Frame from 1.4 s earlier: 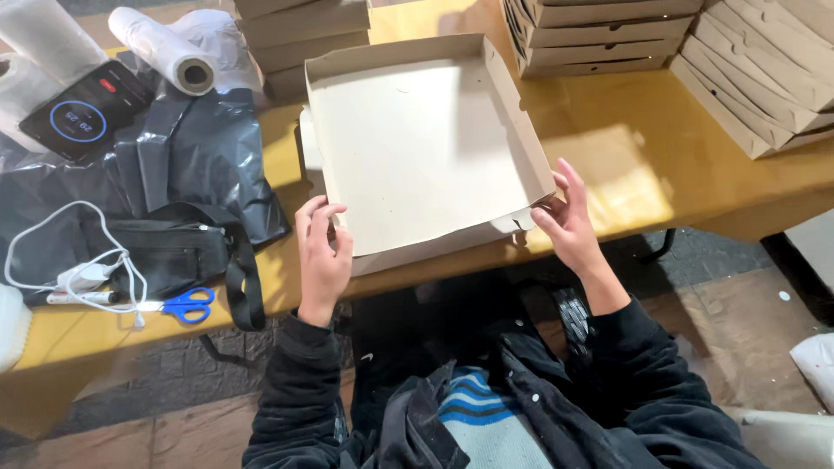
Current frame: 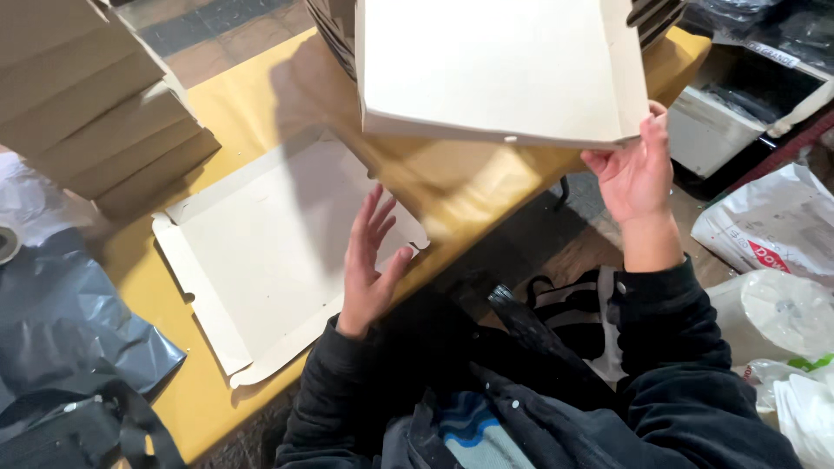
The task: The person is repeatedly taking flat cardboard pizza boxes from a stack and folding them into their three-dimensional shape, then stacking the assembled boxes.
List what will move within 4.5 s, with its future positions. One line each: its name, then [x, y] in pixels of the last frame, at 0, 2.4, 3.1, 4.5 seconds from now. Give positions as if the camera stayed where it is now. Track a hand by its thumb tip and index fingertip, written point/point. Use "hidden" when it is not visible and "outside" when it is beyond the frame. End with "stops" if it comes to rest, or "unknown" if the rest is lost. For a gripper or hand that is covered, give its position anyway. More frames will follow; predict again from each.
cardboard pizza box tray: [280, 254] [280, 254] [280, 254] [260, 267]
left hand: [411, 250]/[363, 195] [413, 274]/[410, 241] [336, 333]/[330, 314] [308, 327]/[309, 328]
right hand: [651, 118]/[643, 107] outside/[659, 9] [400, 191]/[396, 176] [384, 259]/[382, 237]

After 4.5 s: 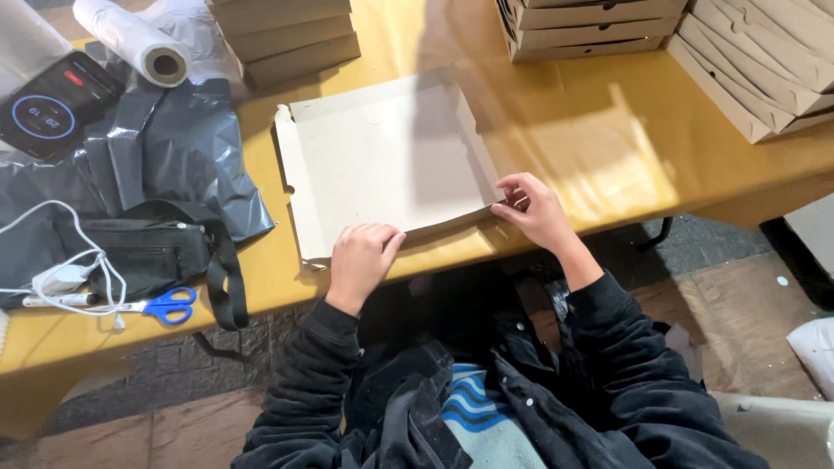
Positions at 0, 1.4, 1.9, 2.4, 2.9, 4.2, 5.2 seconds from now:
cardboard pizza box tray: [387, 164] [381, 162] [398, 166] [398, 166] [398, 164] [400, 160] [422, 172]
left hand: [402, 238]/[400, 240] [370, 272]/[375, 267] [409, 282]/[413, 271] [413, 276]/[410, 270] [411, 264]/[425, 251] [403, 262]/[426, 235] [351, 263]/[365, 266]
right hand: [491, 207]/[498, 185] [482, 205]/[488, 180] [413, 283]/[418, 276] [424, 285]/[426, 284] [423, 279]/[421, 278] [412, 277]/[417, 256] [521, 231]/[518, 223]

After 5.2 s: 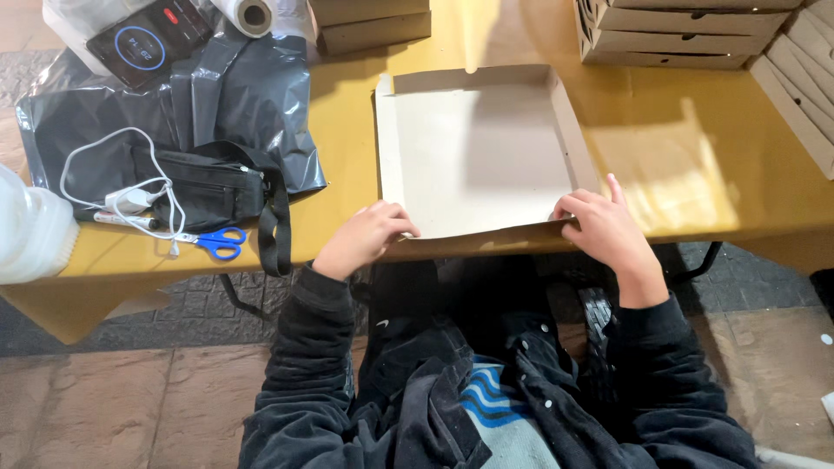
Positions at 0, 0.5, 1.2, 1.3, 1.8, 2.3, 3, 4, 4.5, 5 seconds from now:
cardboard pizza box tray: [478, 155] [487, 156] [494, 153] [494, 152] [496, 152] [494, 154] [479, 153] [484, 155] [486, 152] [473, 152]
left hand: [395, 232]/[407, 237] [446, 257]/[455, 258] [464, 248]/[471, 241] [457, 245]/[468, 242] [449, 251]/[463, 246] [437, 240]/[458, 226] [377, 220]/[386, 222] [459, 265]/[462, 257] [459, 269]/[487, 225] [422, 245]/[431, 202]
right hand: [566, 230]/[564, 222] [515, 242]/[503, 222] [468, 265]/[461, 255] [469, 260]/[464, 251] [465, 254]/[459, 244] [460, 265]/[460, 231] [550, 241]/[537, 232] [470, 271]/[468, 252] [457, 261]/[457, 251] [510, 210]/[516, 183]

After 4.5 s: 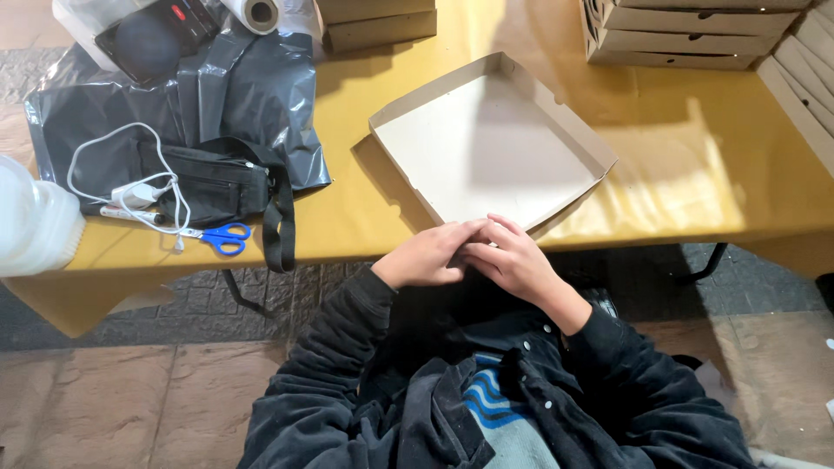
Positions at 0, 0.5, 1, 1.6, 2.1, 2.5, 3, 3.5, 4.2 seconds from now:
cardboard pizza box tray: [490, 151] [477, 150] [477, 150] [475, 149] [541, 133] [662, 141] [716, 150] stops
left hand: [462, 267]/[491, 224] [426, 244]/[435, 200] [344, 157]/[340, 149] [403, 182]/[385, 152] [432, 173]/[425, 136] [532, 190]/[524, 139] [591, 203]/[588, 157] [618, 160]/[612, 143] [563, 156]/[561, 138]
right hand: [460, 260]/[460, 249] [514, 209]/[520, 182] [623, 161]/[646, 136] [581, 175]/[598, 149] [699, 175]/[699, 158] outside outside outside [758, 150]/[758, 139]

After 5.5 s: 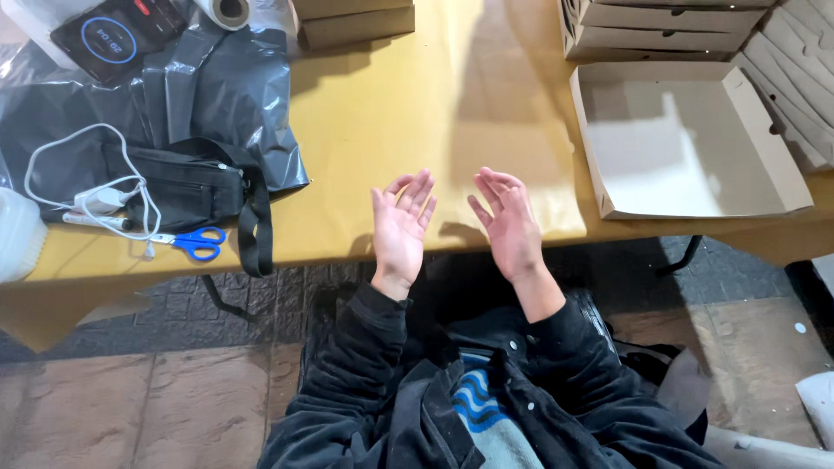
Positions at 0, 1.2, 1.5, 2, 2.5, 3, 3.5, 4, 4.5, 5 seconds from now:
cardboard pizza box tray: [680, 142] [680, 142] [680, 142] [680, 142] [680, 142] [680, 142] [680, 142] [689, 145] [676, 149] [566, 122]
left hand: [385, 189]/[413, 179] [477, 213]/[449, 154] [484, 229]/[453, 151] [454, 225]/[443, 230] [452, 224]/[442, 232] [455, 226]/[448, 226] [554, 224]/[549, 198] [621, 223]/[628, 174] [589, 218]/[582, 205] [486, 224]/[475, 212]
right hand: [509, 190]/[496, 181] [461, 207]/[457, 165] [475, 203]/[468, 149] [453, 232]/[450, 224] [454, 236]/[451, 224] [468, 230]/[464, 209] [663, 168]/[677, 149] [786, 213]/[821, 205] [807, 199]/[822, 202] [691, 170]/[710, 147]

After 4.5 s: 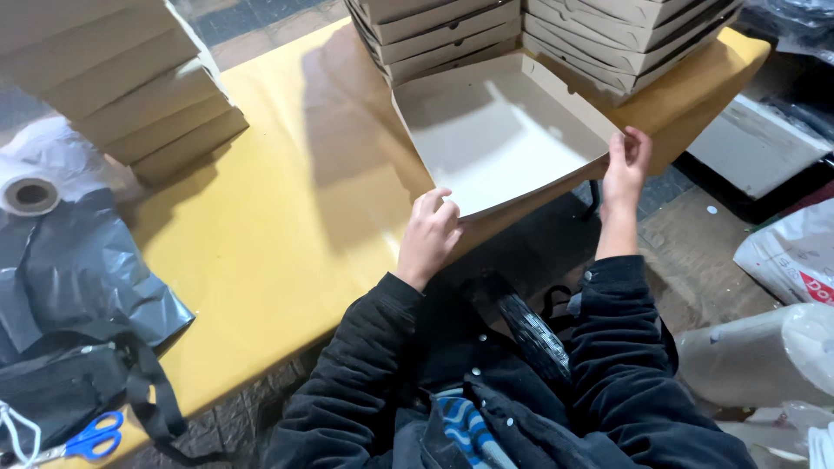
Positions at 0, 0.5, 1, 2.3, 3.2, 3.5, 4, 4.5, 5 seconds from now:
cardboard pizza box tray: [500, 137] [387, 164] [296, 233] [284, 236] [274, 246] [274, 246] [274, 246] [281, 234] [296, 215]
left hand: [464, 225]/[452, 217] [362, 282]/[346, 277] [268, 345]/[257, 344] [386, 250]/[386, 239] [293, 206]/[307, 205] [224, 214]/[244, 208] [227, 223]/[240, 219] [188, 266]/[199, 266] [328, 292]/[326, 286]
right hand: [617, 132]/[630, 129] [512, 155]/[516, 130] [414, 221]/[409, 204] [397, 243]/[391, 217] [282, 357]/[251, 364] [270, 412]/[237, 421] [265, 421]/[223, 448] [306, 308]/[299, 301] [384, 233]/[380, 228]

